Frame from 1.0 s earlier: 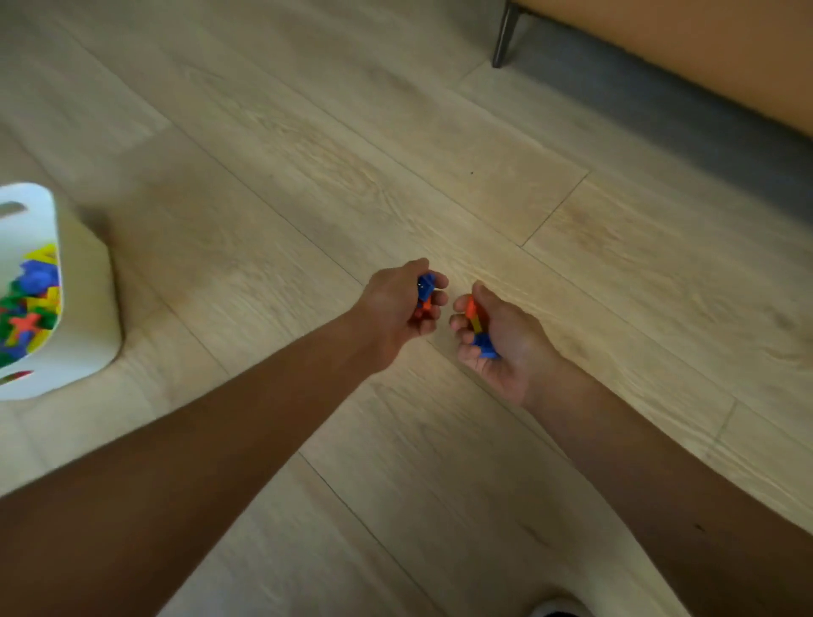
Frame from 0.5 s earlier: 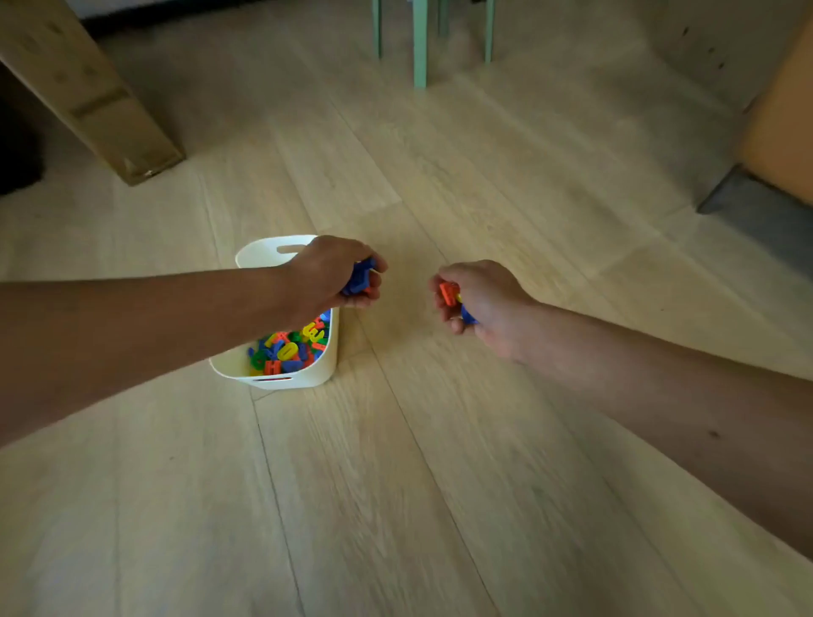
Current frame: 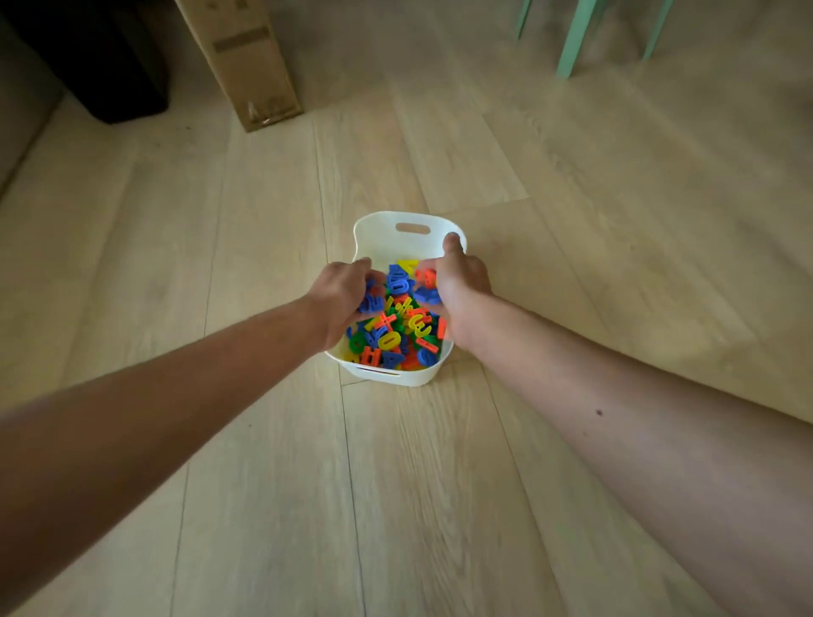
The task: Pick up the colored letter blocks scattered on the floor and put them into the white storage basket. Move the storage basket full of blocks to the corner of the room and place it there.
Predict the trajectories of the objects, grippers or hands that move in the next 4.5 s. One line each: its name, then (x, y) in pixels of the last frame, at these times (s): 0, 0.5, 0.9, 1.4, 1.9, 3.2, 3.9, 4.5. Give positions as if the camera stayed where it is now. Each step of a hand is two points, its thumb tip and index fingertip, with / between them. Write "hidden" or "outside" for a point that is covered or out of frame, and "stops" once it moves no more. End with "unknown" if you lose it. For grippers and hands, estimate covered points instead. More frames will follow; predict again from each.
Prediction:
white plastic storage basket: (398, 303) (398, 303) (396, 301) (404, 315) (424, 322) hidden hidden hidden
left hand: (366, 263)/(387, 282) (385, 239)/(401, 250) (410, 232)/(429, 205) (353, 249)/(342, 257) (344, 299)/(349, 285) unknown
right hand: (451, 233)/(411, 268) (446, 262)/(412, 278) (369, 362)/(363, 348) (487, 319)/(481, 318) (518, 322)/(519, 311) unknown

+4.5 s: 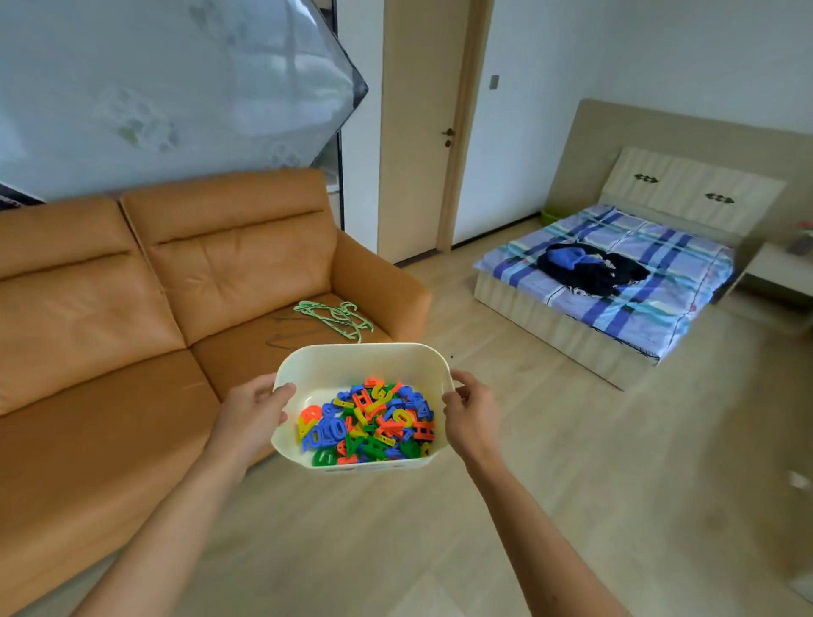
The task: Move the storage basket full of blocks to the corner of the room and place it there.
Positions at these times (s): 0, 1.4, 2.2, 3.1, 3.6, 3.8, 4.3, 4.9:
white plastic storage basket: (363, 407) (516, 248) (483, 206) (436, 181) (449, 173) (463, 172) (487, 170) (490, 192)
left hand: (291, 384)/(298, 392) (495, 231)/(496, 233) (465, 198)/(462, 203) (424, 177)/(420, 182) (439, 167)/(436, 170) (454, 166)/(451, 169) (477, 168)/(475, 170) (482, 193)/(479, 196)
right hand: (453, 391)/(444, 375) (555, 251)/(550, 245) (508, 204)/(504, 202) (450, 180)/(447, 179) (466, 173)/(467, 173) (479, 173)/(481, 174) (501, 168)/(503, 170) (501, 190)/(502, 191)

